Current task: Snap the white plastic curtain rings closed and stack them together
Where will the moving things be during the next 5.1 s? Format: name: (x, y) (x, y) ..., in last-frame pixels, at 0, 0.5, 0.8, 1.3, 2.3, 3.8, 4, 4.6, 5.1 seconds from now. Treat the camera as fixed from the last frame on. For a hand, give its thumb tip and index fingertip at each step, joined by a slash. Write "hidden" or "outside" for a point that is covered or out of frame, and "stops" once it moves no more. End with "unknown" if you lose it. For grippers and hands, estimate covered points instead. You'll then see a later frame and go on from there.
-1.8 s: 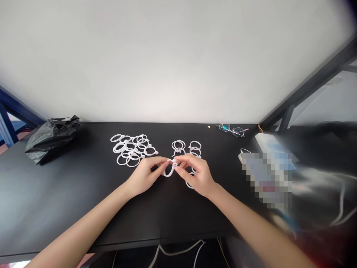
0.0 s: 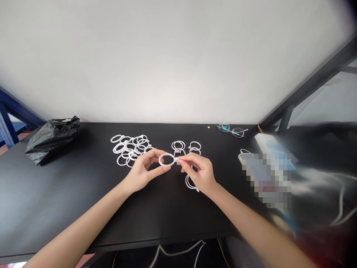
white plastic curtain ring: (180, 153) (180, 153) (180, 153) (180, 153) (178, 155) (168, 167) (169, 166) (169, 158) (168, 160)
left hand: (168, 166)/(167, 158) (169, 164)/(169, 156) (166, 161)/(162, 152) (143, 148)/(137, 144) (177, 176)/(178, 155) (168, 160)/(169, 159) (168, 161)/(169, 161) (165, 157)/(165, 157) (169, 163)/(172, 152)
right hand: (181, 162)/(177, 162) (180, 160)/(177, 162) (180, 160)/(177, 156) (182, 159)/(178, 159) (181, 160)/(177, 160) (181, 161)/(177, 162) (177, 165)/(175, 163) (175, 166)/(174, 162) (177, 163)/(175, 164)

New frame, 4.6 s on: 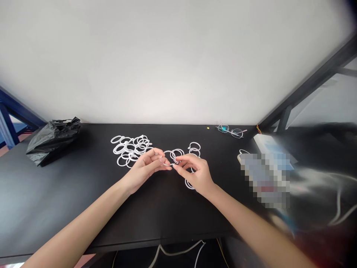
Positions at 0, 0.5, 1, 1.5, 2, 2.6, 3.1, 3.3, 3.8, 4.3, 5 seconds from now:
left hand: (165, 157)/(165, 158) (169, 163)/(172, 153) (171, 164)/(173, 161) (171, 165)/(173, 162) (152, 152)/(146, 145) (150, 154)/(143, 146) (150, 153)/(144, 146) (152, 152)/(148, 144) (166, 165)/(169, 163) (166, 167)/(170, 165) (166, 167)/(169, 166)
right hand: (175, 166)/(174, 162) (177, 164)/(175, 164) (177, 165)/(178, 169) (177, 165)/(181, 173) (185, 157)/(185, 162) (180, 162)/(178, 161) (185, 159)/(180, 157) (183, 160)/(179, 160) (181, 163)/(178, 162) (180, 164)/(181, 164) (181, 165)/(178, 159)

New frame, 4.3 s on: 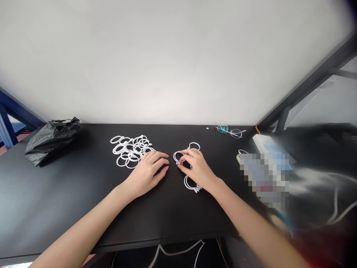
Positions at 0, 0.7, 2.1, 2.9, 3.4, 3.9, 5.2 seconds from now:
white plastic curtain ring: (178, 157) (177, 157) (181, 153) (177, 168) (162, 162) (172, 160) (167, 166)
white plastic curtain ring: (181, 156) (181, 156) (182, 155) (184, 168) stops
left hand: (166, 167)/(169, 165) (166, 167)/(169, 166) (167, 170)/(172, 165) (172, 175)/(177, 167) (167, 166)/(164, 170) (171, 164)/(168, 165) (173, 171)/(172, 167)
right hand: (179, 165)/(180, 164) (180, 165)/(178, 159) (184, 156)/(180, 157) (182, 162)/(176, 166) (173, 171)/(173, 164) (174, 169)/(172, 164) (178, 167)/(181, 173)

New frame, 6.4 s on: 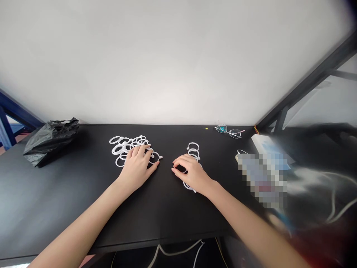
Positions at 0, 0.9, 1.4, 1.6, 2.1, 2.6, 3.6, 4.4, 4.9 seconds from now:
white plastic curtain ring: (183, 168) (183, 168) (183, 168) (183, 168) (182, 167) (182, 165) (167, 164) stops
left hand: (157, 159)/(154, 152) (158, 160)/(157, 151) (163, 164)/(167, 159) (171, 175)/(175, 174) (173, 179)/(178, 174) (172, 178)/(177, 172) (165, 157)/(168, 156) (168, 163)/(170, 169) (169, 165)/(172, 170)
right hand: (173, 169)/(174, 172) (177, 165)/(175, 168) (179, 164)/(173, 165) (179, 163)/(173, 165) (175, 167)/(172, 167) (179, 163)/(174, 166) (173, 167)/(172, 160) (176, 166)/(178, 174) (177, 166)/(179, 174)

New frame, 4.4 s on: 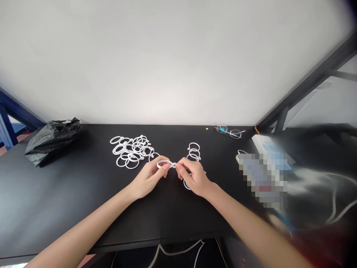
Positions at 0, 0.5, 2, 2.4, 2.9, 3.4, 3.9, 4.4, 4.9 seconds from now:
white plastic curtain ring: (190, 182) (190, 182) (183, 170) (180, 167) (180, 171) (176, 169) (179, 165) (168, 169) (167, 165)
white plastic curtain ring: hidden hidden (185, 170) (184, 167) (183, 170) (182, 166) (183, 164) (174, 177) (174, 177)
left hand: (169, 163)/(171, 169) (170, 165)/(173, 170) (159, 160)/(159, 155) (164, 164)/(166, 161) (173, 177)/(176, 177) (173, 175)/(174, 174) (170, 171)/(173, 171) (172, 169)/(175, 167) (172, 167)/(173, 165)
right hand: (177, 166)/(178, 174) (178, 166)/(179, 174) (177, 174)/(179, 165) (177, 173)/(176, 166) (179, 180)/(172, 171) (177, 174)/(172, 168) (174, 171)/(178, 171) (175, 169)/(181, 166) (176, 168)/(176, 166)

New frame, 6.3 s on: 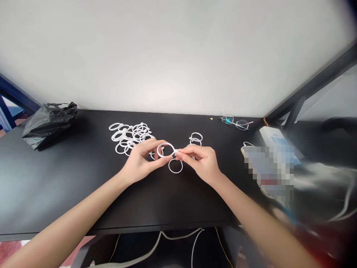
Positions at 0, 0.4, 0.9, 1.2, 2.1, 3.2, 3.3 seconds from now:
white plastic curtain ring: (166, 150) (166, 151) (154, 135) hidden hidden hidden hidden
white plastic curtain ring: (176, 165) (176, 165) (176, 165) (175, 165) (172, 157) (164, 159) (162, 163)
left hand: (170, 157)/(172, 149) (169, 157)/(171, 150) (158, 141)/(155, 131) (147, 137)/(141, 130) (166, 160)/(175, 157) (166, 155)/(170, 155) (167, 160)/(165, 166)
right hand: (178, 155)/(177, 155) (180, 155)/(176, 155) (179, 153)/(177, 146) (172, 171)/(171, 162) (172, 161)/(171, 160) (173, 164)/(169, 164) (171, 165)/(168, 168)

